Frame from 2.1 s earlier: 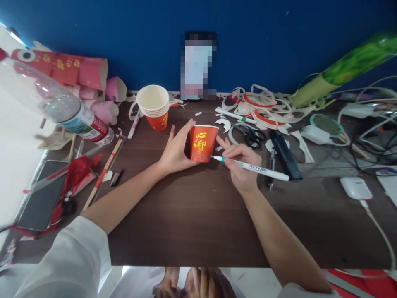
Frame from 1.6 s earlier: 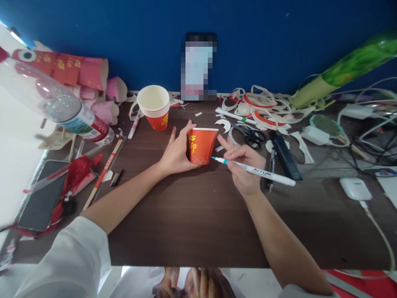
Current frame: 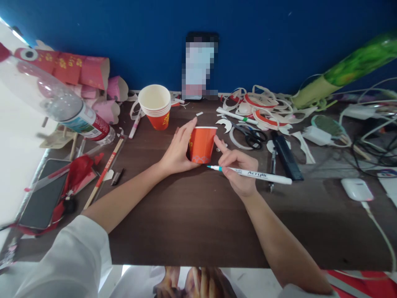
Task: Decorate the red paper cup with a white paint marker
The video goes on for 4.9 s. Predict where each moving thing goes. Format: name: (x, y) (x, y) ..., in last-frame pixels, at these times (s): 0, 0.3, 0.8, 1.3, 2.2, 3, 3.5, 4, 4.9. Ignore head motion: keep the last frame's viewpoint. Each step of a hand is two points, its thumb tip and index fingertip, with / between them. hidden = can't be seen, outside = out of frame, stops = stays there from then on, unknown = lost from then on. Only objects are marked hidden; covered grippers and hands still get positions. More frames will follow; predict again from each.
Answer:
white acrylic paint marker: (249, 174) (249, 170) (248, 170) (250, 171) (246, 172) (246, 172) (250, 170) (238, 172) (243, 170)
right hand: (220, 165)/(224, 169) (221, 159)/(227, 163) (219, 160)/(226, 164) (220, 160)/(228, 166) (217, 162)/(223, 165) (217, 159)/(227, 164) (221, 158)/(227, 158) (212, 163)/(216, 164) (214, 159)/(223, 162)

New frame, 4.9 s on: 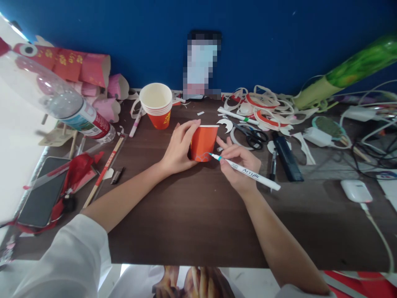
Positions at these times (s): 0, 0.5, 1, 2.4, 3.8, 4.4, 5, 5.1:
white acrylic paint marker: (244, 171) (240, 171) (234, 173) (242, 174) (243, 172) (237, 176) stops
right hand: (215, 159)/(224, 162) (215, 160)/(219, 159) (211, 165)/(212, 166) (214, 164)/(220, 164) (221, 158)/(223, 159) (214, 164)/(217, 166) stops

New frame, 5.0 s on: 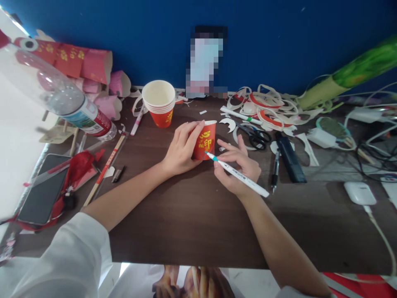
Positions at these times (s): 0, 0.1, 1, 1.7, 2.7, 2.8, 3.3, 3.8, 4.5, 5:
white acrylic paint marker: (237, 174) (238, 174) (247, 174) (235, 178) (241, 179) (235, 179) (241, 177) (239, 177) (235, 175) (241, 174)
right hand: (215, 161)/(218, 164) (216, 161)/(219, 163) (223, 159)/(228, 159) (213, 164)/(215, 167) (218, 164)/(221, 166) (214, 165)/(217, 166) (220, 161)/(223, 162) (217, 163)/(219, 163) (216, 161)/(216, 161) (221, 159)/(225, 160)

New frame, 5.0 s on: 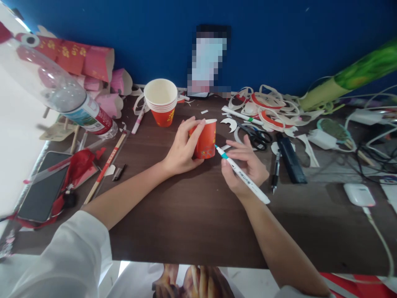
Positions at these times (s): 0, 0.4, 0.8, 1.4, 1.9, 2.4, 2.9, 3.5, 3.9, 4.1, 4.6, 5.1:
white acrylic paint marker: (242, 174) (237, 178) (234, 180) (235, 178) (236, 174) (231, 180) (225, 177) (230, 176) (241, 177) (240, 177) (230, 179) (230, 175)
right hand: (222, 159)/(226, 160) (217, 164)/(220, 164) (213, 165)/(213, 166) (216, 163)/(215, 164) (217, 158)/(218, 159) (212, 163)/(214, 166) (209, 161)/(209, 163) (213, 159)/(215, 161) (222, 160)/(224, 161) (221, 159)/(223, 160) (213, 163)/(215, 166) (214, 160)/(215, 161)

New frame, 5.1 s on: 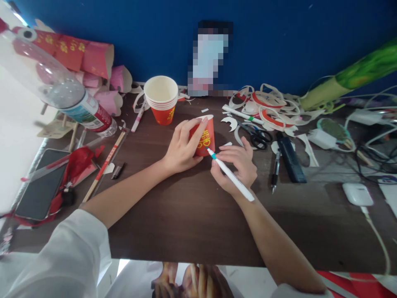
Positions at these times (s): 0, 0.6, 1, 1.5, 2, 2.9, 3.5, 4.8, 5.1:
left hand: (202, 150)/(207, 120) (202, 150)/(207, 120) (205, 150)/(206, 119) (209, 150)/(206, 118) (206, 148)/(207, 119) (205, 148)/(206, 118) (211, 151)/(202, 114) (210, 152)/(204, 117) (210, 153)/(203, 117)

